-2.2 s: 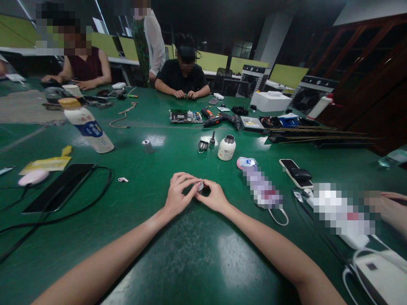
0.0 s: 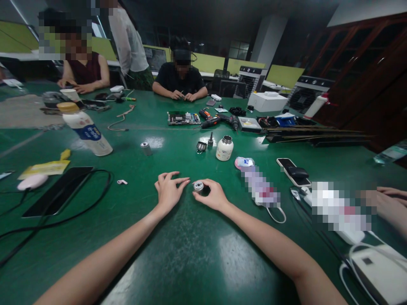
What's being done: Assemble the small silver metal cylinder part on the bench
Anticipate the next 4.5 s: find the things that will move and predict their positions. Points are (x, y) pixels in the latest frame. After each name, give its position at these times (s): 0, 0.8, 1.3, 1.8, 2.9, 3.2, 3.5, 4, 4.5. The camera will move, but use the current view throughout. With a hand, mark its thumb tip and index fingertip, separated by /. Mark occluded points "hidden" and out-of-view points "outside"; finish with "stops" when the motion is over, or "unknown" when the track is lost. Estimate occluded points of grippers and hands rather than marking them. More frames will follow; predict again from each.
left hand: (188, 181)/(188, 179) (196, 185)/(200, 182) (198, 187)/(202, 181) (197, 185)/(197, 183) (198, 186)/(200, 180) (197, 184)/(199, 185) (198, 182)/(200, 183) (187, 180)/(188, 178) (197, 184)/(200, 182)

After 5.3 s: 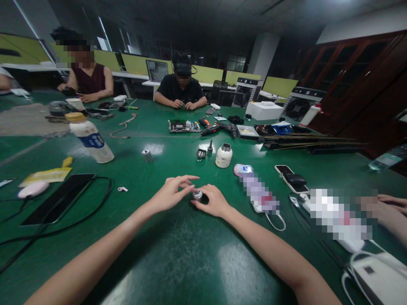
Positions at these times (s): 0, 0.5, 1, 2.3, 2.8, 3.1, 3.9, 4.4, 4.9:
left hand: (194, 187)/(199, 179) (200, 191)/(199, 185) (200, 196)/(203, 185) (199, 195)/(202, 183) (187, 185)/(188, 178) (183, 174)/(183, 180) (189, 186)/(188, 184) (196, 194)/(202, 187) (197, 196)/(202, 184)

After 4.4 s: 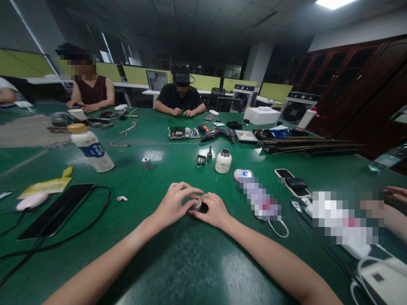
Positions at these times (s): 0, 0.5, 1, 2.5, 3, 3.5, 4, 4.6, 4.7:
left hand: (196, 201)/(202, 194) (197, 203)/(202, 190) (192, 190)/(192, 182) (200, 203)/(200, 188) (199, 201)/(202, 192) (184, 192)/(185, 187) (199, 201)/(200, 195) (197, 197)/(201, 188) (195, 193)/(198, 187)

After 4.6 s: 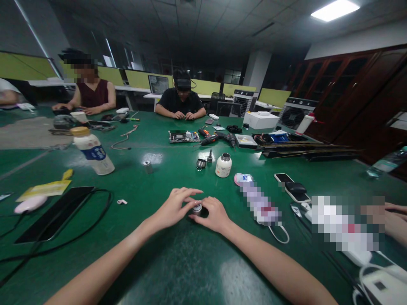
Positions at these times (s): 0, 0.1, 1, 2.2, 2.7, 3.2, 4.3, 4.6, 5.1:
left hand: (197, 201)/(202, 193) (196, 198)/(199, 191) (185, 201)/(187, 190) (200, 206)/(201, 197) (183, 199)/(185, 193) (197, 205)/(199, 199) (195, 205)/(203, 193) (196, 201)/(199, 194) (183, 199)/(186, 189)

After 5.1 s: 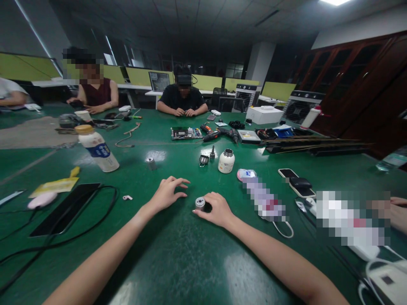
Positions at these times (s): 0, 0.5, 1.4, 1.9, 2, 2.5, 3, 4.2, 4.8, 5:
left hand: (186, 195)/(190, 184) (197, 194)/(199, 184) (202, 200)/(205, 190) (196, 190)/(197, 182) (193, 191)/(194, 182) (191, 193)/(193, 186) (199, 200)/(205, 191) (186, 192)/(188, 185) (202, 200)/(205, 193) (202, 201)/(204, 193)

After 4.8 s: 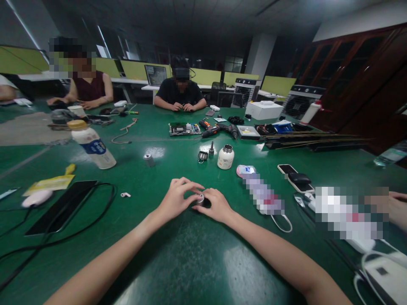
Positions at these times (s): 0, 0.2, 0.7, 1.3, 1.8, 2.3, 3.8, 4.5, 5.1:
left hand: (201, 197)/(204, 189) (201, 197)/(203, 189) (200, 199)/(203, 187) (196, 186)/(197, 181) (192, 186)/(192, 182) (201, 196)/(201, 191) (192, 188)/(189, 182) (200, 197)/(205, 191) (201, 197)/(203, 186)

